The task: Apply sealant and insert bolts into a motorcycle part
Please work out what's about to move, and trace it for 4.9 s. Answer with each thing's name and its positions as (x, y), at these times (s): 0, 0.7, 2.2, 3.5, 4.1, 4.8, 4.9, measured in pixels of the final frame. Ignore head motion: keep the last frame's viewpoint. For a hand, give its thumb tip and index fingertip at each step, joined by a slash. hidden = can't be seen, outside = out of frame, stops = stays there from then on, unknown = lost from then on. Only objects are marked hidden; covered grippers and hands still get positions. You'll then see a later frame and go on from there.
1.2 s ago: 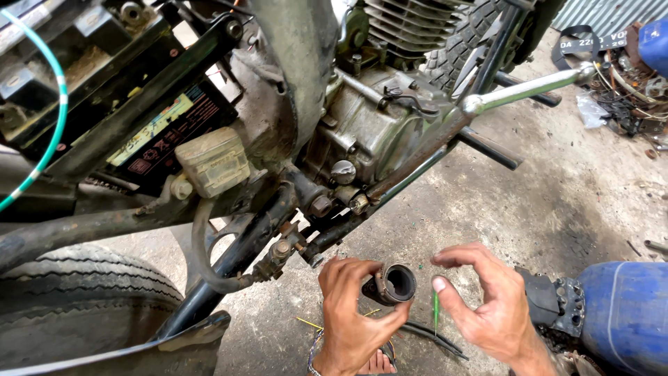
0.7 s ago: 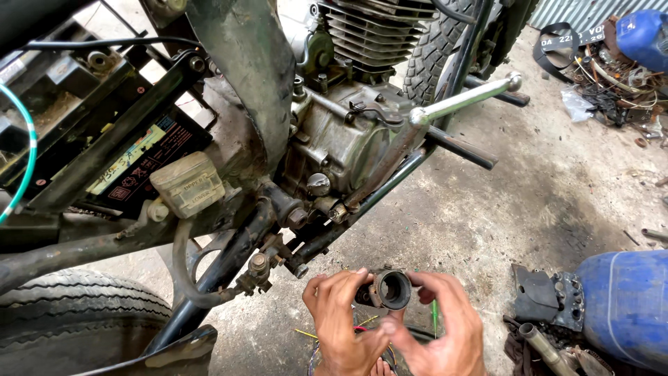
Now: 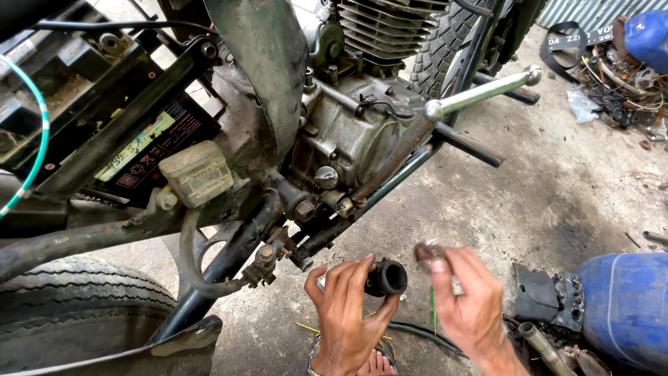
black rubber intake manifold: (385, 279) (386, 274) (395, 280) (395, 258) (403, 271) (403, 283) (404, 284)
small steel bolt: (428, 248) (405, 270) (416, 264) (402, 238) (411, 247) (417, 261) (418, 262)
small sealant tube: (322, 282) hidden hidden hidden (307, 295) (315, 289) (314, 290)
left hand: (398, 288)/(370, 258) (399, 283)/(374, 260) (393, 303)/(381, 285) unknown
right hand: (433, 267)/(425, 257) (408, 260)/(404, 254) (401, 298)/(417, 271) (417, 275)/(410, 244) (408, 288)/(418, 255) (412, 291)/(418, 266) (409, 294)/(419, 268)

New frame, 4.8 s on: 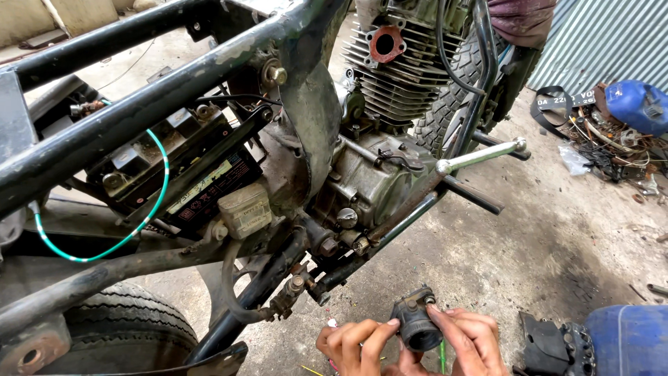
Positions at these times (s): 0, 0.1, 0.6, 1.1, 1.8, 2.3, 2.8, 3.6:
black rubber intake manifold: (416, 322) (417, 323) (413, 319) (414, 321) (413, 320) (407, 318) (400, 322) (413, 326)
small sealant tube: (333, 325) (333, 325) (336, 322) (337, 323) (332, 322) (343, 332) (355, 342) (355, 345)
left hand: (397, 332)/(393, 320) (403, 336)/(393, 322) (419, 344)/(389, 316) (423, 348)/(392, 319) (403, 340)/(396, 316) (400, 337)/(392, 307) (410, 336)/(387, 301) (397, 351)/(381, 289)
right hand: (425, 330)/(430, 305) (421, 333)/(431, 307) (404, 332)/(429, 300) (398, 339)/(427, 297) (396, 343)/(430, 300) (391, 349)/(414, 300) (413, 356)/(419, 311) (413, 354)/(408, 304)

